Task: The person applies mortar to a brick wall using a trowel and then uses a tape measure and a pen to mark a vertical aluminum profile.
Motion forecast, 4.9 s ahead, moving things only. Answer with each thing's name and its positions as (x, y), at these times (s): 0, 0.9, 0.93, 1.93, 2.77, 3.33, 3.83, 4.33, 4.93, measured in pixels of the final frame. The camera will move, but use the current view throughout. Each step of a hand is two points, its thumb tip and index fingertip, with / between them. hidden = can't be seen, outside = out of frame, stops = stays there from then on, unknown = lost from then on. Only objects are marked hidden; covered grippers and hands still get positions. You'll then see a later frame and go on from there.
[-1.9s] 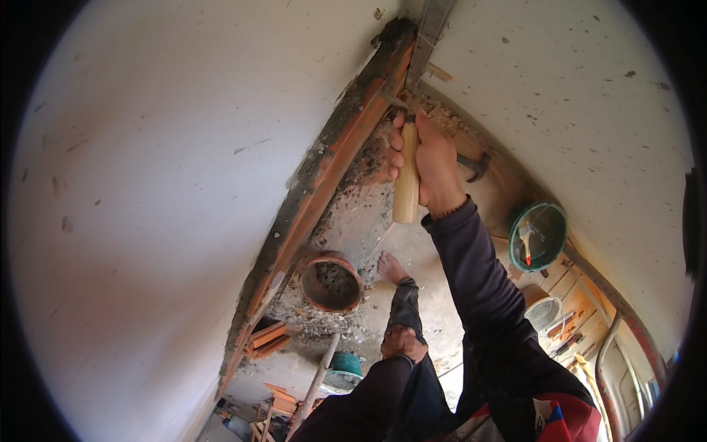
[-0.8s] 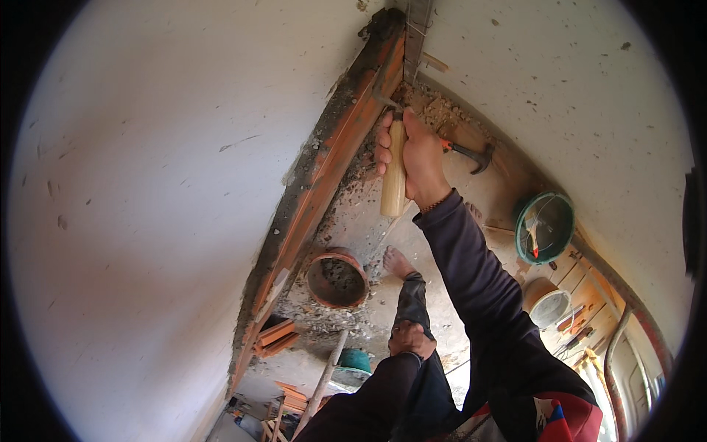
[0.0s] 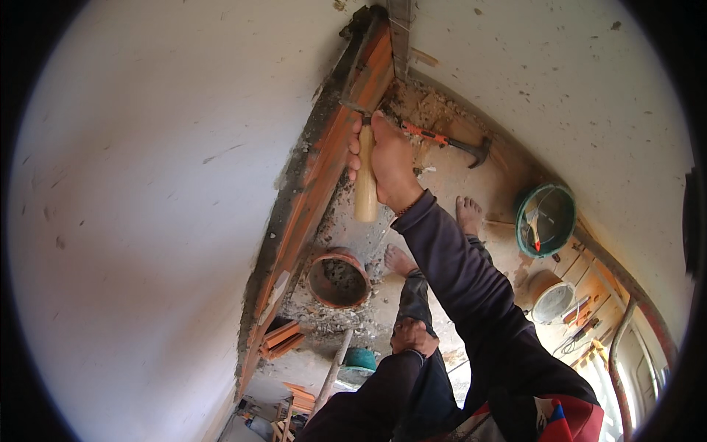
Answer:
trowel with wooden handle: (366, 119) (362, 108) (363, 109) (361, 120) (365, 174) (378, 278) (433, 240) (396, 274) (534, 332)
left hand: (433, 336)/(422, 328) (432, 337)/(422, 328) (432, 337)/(422, 329) (430, 338)/(420, 328) (427, 339)/(418, 330) (426, 361)/(418, 350) (426, 366)/(418, 356) (418, 367)/(412, 357) (417, 368)/(413, 360)
right hand: (373, 114)/(355, 131) (374, 99)/(352, 115) (375, 99)/(353, 115) (371, 114)/(351, 129) (377, 176)/(362, 192) (396, 285)/(388, 276) (447, 240)/(440, 233) (405, 281)/(410, 276) (527, 340)/(527, 342)

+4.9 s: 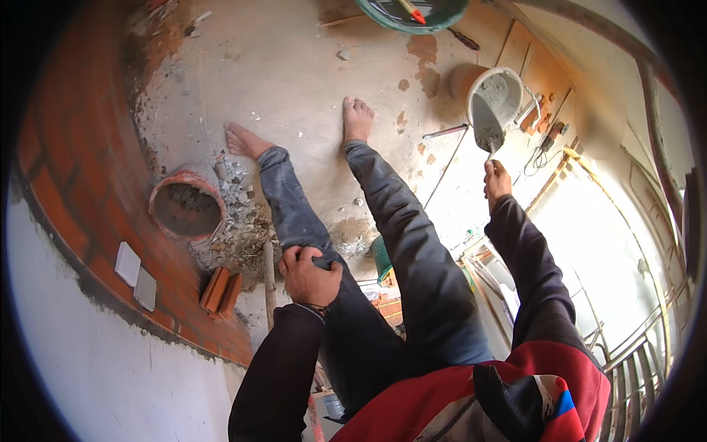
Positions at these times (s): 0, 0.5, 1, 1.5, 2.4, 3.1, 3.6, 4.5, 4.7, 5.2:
trowel with wooden handle: (490, 150) (489, 111) (483, 138) (358, 83) hidden hidden hidden hidden hidden hidden
left hand: (330, 263)/(317, 256) (339, 266)/(326, 257) (350, 261)/(329, 248) (344, 253)/(294, 233) (297, 251)/(260, 230) (296, 254)/(261, 234) (288, 253)/(253, 236) (306, 258)/(276, 230) (313, 254)/(283, 227) (299, 255)/(259, 230)
right hand: (484, 164)/(486, 167) (487, 118)/(491, 118) (481, 149)/(482, 150) (375, 120)/(376, 101) unknown

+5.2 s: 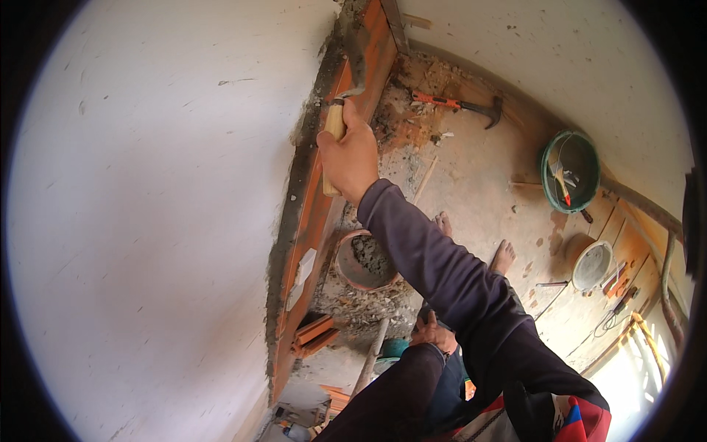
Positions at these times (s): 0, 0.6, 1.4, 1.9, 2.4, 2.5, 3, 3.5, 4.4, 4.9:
trowel with wooden handle: (341, 98) (358, 107) (432, 109) (417, 72) (424, 137) (436, 160) (413, 121) (391, 223) (410, 280) (392, 284)
left hand: (442, 333)/(424, 304) (453, 337)/(430, 315) (463, 334)/(438, 314) (468, 333)/(438, 311) (469, 334)/(441, 315) (469, 334)/(442, 315) (475, 334)/(446, 316) (483, 333)/(452, 316) (505, 325)/(472, 320) (486, 334)/(464, 330)
right hand: (327, 132)/(346, 103) (342, 140)/(348, 113) (428, 121)/(430, 120) (419, 86)/(428, 88) (437, 150)/(444, 160) (444, 167)/(451, 178) (422, 133)/(430, 126) (413, 241)/(411, 228) (419, 297)/(417, 290) (409, 310)/(410, 304)

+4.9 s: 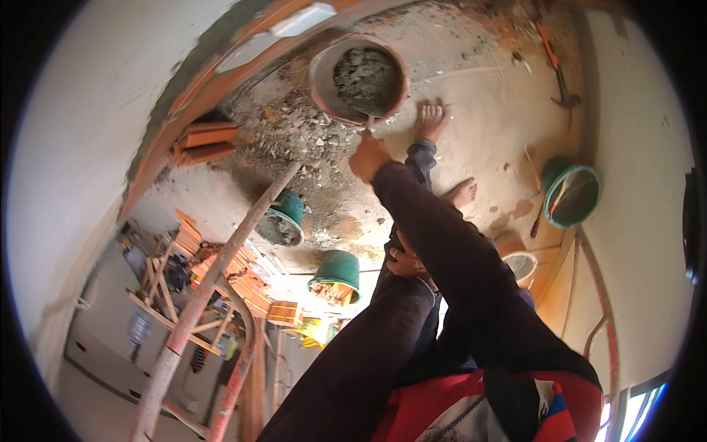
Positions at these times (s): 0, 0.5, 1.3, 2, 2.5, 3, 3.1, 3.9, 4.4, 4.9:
tape measure: (490, 286) (490, 286) (490, 286) (474, 278) (438, 279) (424, 269) (428, 271) (531, 249) (571, 180) (607, 124)
black pen with white cap: hidden hidden hidden hidden hidden hidden hidden (494, 251) (587, 209) (618, 123)
left hand: (437, 256)/(411, 234) (412, 246)/(395, 204) (407, 255)/(406, 230) (427, 267)/(440, 246) (444, 257)/(436, 259) (433, 258)/(426, 253) (435, 260)/(429, 256) (490, 242)/(488, 243) (541, 199)/(542, 194) (588, 123)/(576, 133)
right hand: (360, 167)/(361, 161) (422, 163)/(425, 157) (455, 292)/(459, 293) (454, 272)/(459, 271) (437, 292)/(455, 279) (484, 266)/(482, 269) (481, 265)/(478, 268) (487, 254)/(478, 252) (574, 198)/(561, 200) (601, 111)/(592, 120)

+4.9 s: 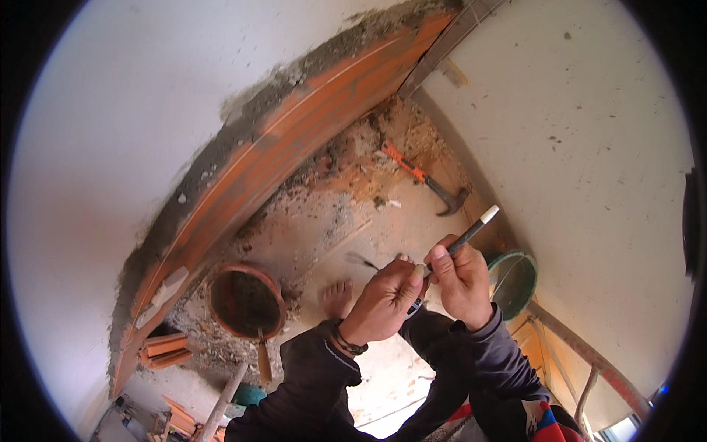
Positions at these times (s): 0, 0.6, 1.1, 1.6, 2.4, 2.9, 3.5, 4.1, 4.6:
tape measure: (413, 296) (396, 193) (375, 239) (399, 219) (431, 192) (397, 166) hidden outside outside
black pen with white cap: (466, 236) (484, 174) (462, 232) (471, 221) (521, 232) (513, 238) (513, 197) (543, 269) (534, 271)
left hand: (421, 276)/(420, 289) (424, 194)/(413, 185) (452, 266)/(389, 259) (487, 262)/(436, 242) (470, 263)/(505, 189) (488, 262)/(397, 111) unknown
right hand: (431, 250)/(430, 263) (474, 211)/(492, 216) (483, 259)/(496, 250) (496, 240)/(505, 230) (482, 217)/(505, 185) (483, 216)/(496, 194) (494, 163)/(494, 164) (523, 239)/(521, 237) (514, 244)/(514, 244)

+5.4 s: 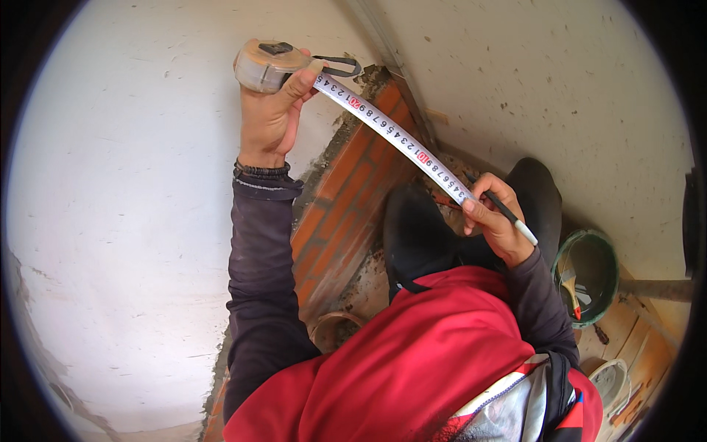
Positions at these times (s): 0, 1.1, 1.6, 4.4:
tape measure: (273, 66) outside (326, 6) hidden
black pen with white cap: (507, 214) (492, 209) (486, 207) (414, 70)
left hand: (305, 74)/(279, 42) (342, 5)/outside (349, 3)/outside unknown
right hand: (466, 202)/(475, 201) (473, 194)/(472, 194) (466, 193)/(465, 193) (398, 66)/(398, 62)

